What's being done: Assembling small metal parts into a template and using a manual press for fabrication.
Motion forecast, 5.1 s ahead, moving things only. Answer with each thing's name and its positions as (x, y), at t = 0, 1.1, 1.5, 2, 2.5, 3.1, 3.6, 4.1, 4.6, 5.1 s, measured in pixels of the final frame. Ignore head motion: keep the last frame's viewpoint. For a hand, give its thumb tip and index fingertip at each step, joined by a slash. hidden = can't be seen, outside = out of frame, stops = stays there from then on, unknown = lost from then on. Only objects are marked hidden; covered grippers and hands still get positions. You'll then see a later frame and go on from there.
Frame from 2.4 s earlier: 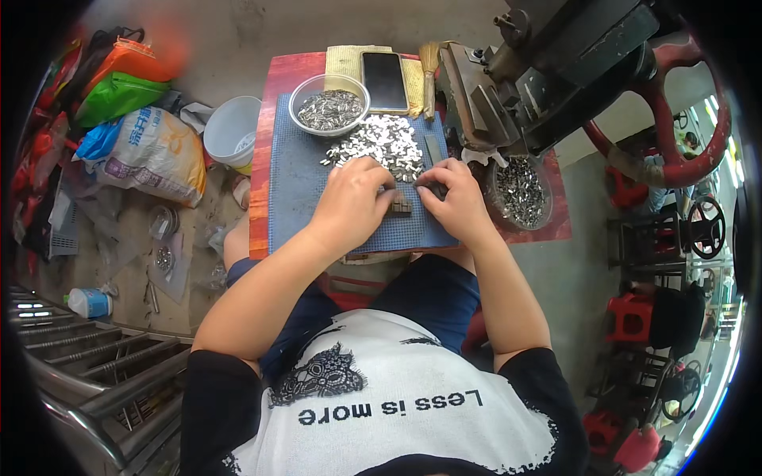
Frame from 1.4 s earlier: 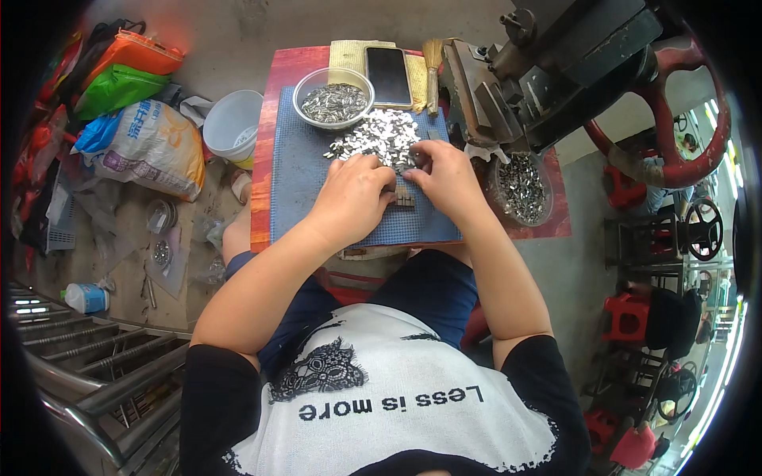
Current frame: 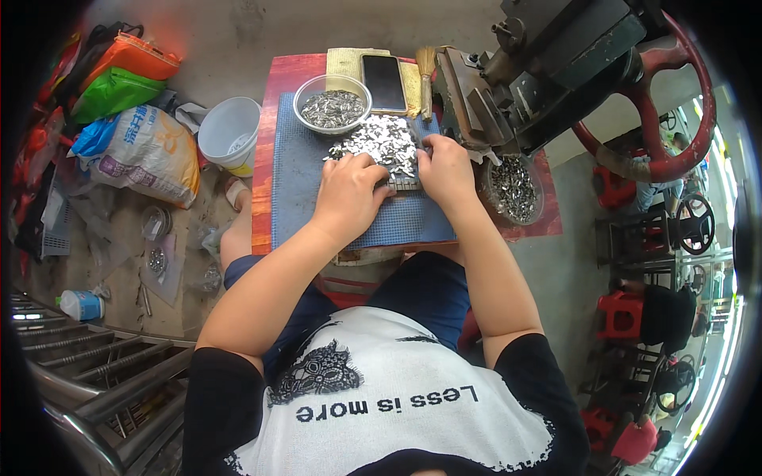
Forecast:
slotted metal template bar: (392, 187) (377, 199) (374, 202) (360, 199) (360, 199) (360, 199) (360, 199) (353, 201) (365, 202) (365, 202)
left hand: (389, 191)/(382, 181) (373, 206)/(367, 196) (368, 206)/(364, 196) (385, 174)/(384, 169) (353, 168)/(349, 164) (341, 179)/(339, 175) (354, 203)/(351, 195) (341, 212)/(336, 194) (303, 121)/(297, 94) (337, 121)/(336, 109)
right hand: (421, 153)/(426, 146) (410, 159)/(420, 153) (406, 174)/(411, 174) (402, 180)/(406, 174) (381, 203)/(380, 193) (364, 177)/(367, 172) (371, 200)/(368, 189) (372, 202)/(369, 193) (409, 109)/(406, 105) (359, 78)/(360, 74)

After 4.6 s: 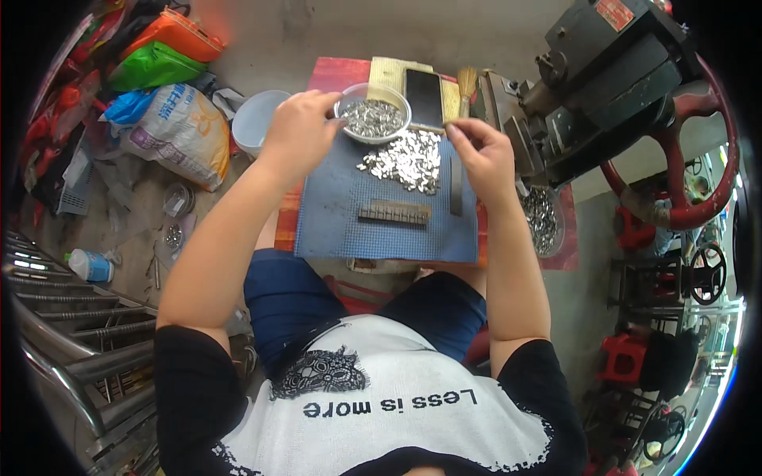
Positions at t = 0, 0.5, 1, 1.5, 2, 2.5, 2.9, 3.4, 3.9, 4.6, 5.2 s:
slotted metal template bar: (394, 214) (394, 214) (394, 214) (394, 214) (394, 214) (394, 214) (394, 214) (394, 214) (394, 214) (394, 214) (364, 208)
bunch of small metal pieces: hidden hidden (384, 106) (381, 106) (378, 106) (381, 99) (379, 102) (376, 107) (385, 104) (367, 171) (368, 198)
left hand: (343, 127)/(341, 100) (375, 131)/(375, 119) (383, 123)/(385, 115) (379, 121)/(381, 113) (377, 120)/(378, 115) (375, 114)/(377, 104) (379, 123)/(372, 110) (376, 117)/(369, 110) (384, 118)/(376, 111) (357, 171)/(352, 158) (372, 215)/(357, 198)
right hand: (447, 130)/(445, 126) (402, 92)/(404, 89) (386, 111)/(392, 109) (383, 111)/(386, 111) (380, 110)/(386, 112) (383, 95)/(381, 97) (381, 102)/(382, 106) (377, 109)/(377, 114) (386, 100)/(386, 106) (369, 176)/(377, 177) (368, 203)/(377, 194)

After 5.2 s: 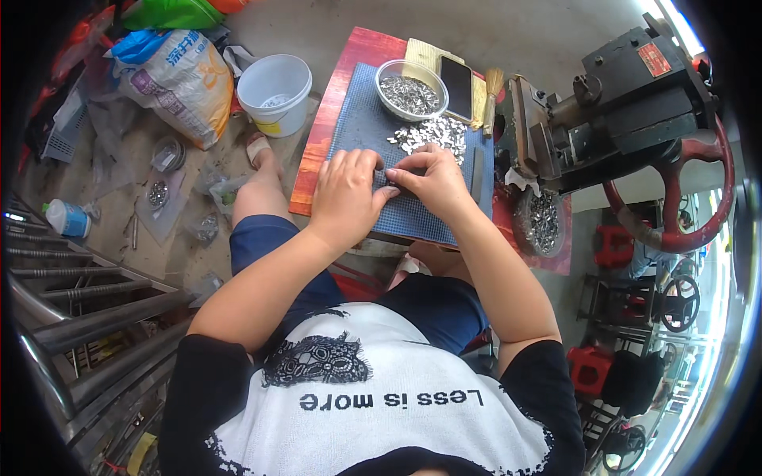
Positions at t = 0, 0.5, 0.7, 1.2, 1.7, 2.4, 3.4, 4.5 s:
slotted metal template bar: (387, 181) (397, 185) (399, 187) (405, 187) (408, 188) (414, 190) hidden (414, 190)
flat grey metal strip: (477, 174) (477, 174) (477, 174) (477, 174) (477, 174) (477, 174) (477, 174) (455, 182)
bunch of small metal pieces: (387, 173) (404, 181) (411, 176) (422, 185) (424, 186) (434, 189) (421, 183) hidden
right hand: (388, 177)/(396, 169) (406, 182)/(414, 173) (411, 181)/(418, 176) (424, 188)/(429, 179) (422, 191)/(431, 183) (436, 194)/(443, 185) (421, 189)/(425, 182) (454, 192)/(456, 178)

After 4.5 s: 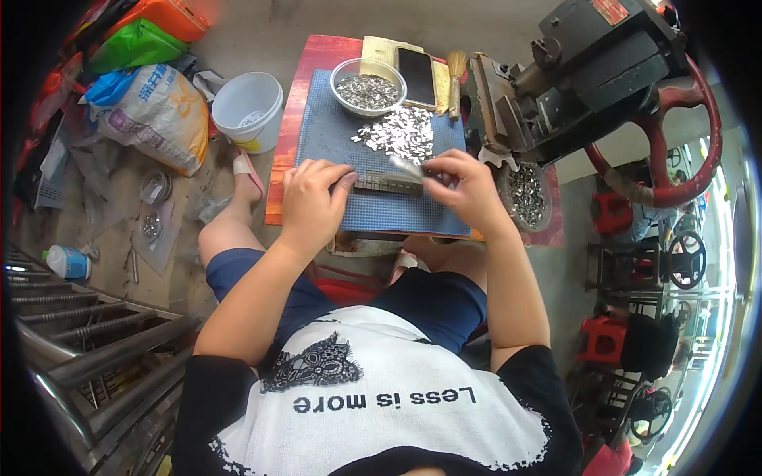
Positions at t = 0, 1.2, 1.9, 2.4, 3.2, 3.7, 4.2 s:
slotted metal template bar: (387, 184) (515, 120) (508, 125) (516, 127) (499, 102) (511, 125) (518, 137)
left hand: (357, 180)/(352, 174) (486, 161)/(471, 83) (515, 159)/(497, 81) (524, 166)/(502, 79) (514, 131)/(492, 55) (520, 165)/(495, 78) (537, 215)/(569, 139)
right hand: (429, 181)/(429, 167) (524, 133)/(530, 132) (533, 119)/(527, 126) (642, 176)/(662, 212) (650, 183)/(663, 190) (649, 185)/(657, 188) (558, 177)/(544, 178)

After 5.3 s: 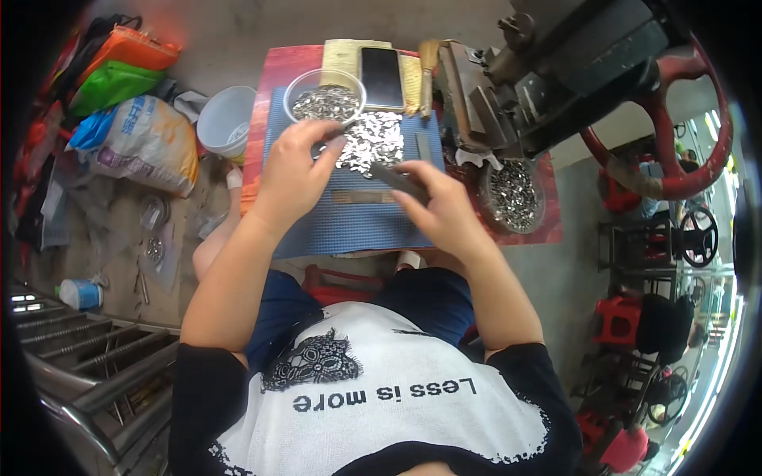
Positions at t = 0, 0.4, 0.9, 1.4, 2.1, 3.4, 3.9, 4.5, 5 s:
slotted metal template bar: (401, 183) (360, 204) stops
left hand: (342, 143)/(337, 131) (338, 205)/(332, 188) (353, 173)/(350, 165) (343, 169)/(340, 163) (331, 184)/(330, 177) (329, 206)/(329, 197) (372, 186)/(376, 176) (366, 159)/(364, 150) (336, 191)/(332, 186)
right hand: (396, 197)/(398, 169) (379, 178)/(376, 164) (384, 180)/(382, 169) (401, 207)/(404, 197) (405, 184)/(410, 180) (386, 198)/(386, 191) (399, 182)/(401, 174) (382, 211)/(383, 203) (397, 185)/(400, 179)

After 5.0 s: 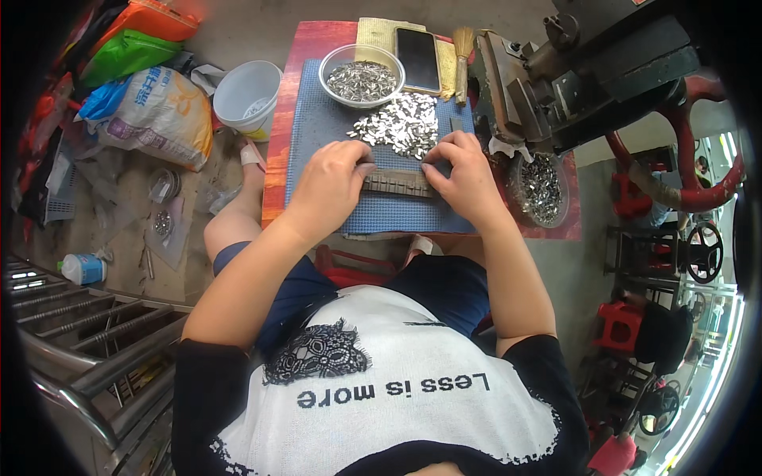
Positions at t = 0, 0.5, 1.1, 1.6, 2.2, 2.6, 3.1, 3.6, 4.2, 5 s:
left hand: (368, 169)/(364, 163) (375, 182)/(373, 171) (371, 181)/(368, 174) (364, 145)/(364, 136) (359, 151)/(359, 140) (381, 179)/(378, 170) (371, 178)/(373, 170) (357, 100)/(370, 63) (366, 82)/(367, 75) (365, 80)/(369, 71)
right hand: (428, 168)/(432, 162) (408, 190)/(409, 181) (432, 162)/(434, 156) (421, 159)/(426, 153) (408, 176)/(409, 168) (412, 183)/(417, 175) (412, 184)/(422, 178) (421, 64)/(425, 67) (378, 67)/(383, 65) (366, 73)/(373, 71)

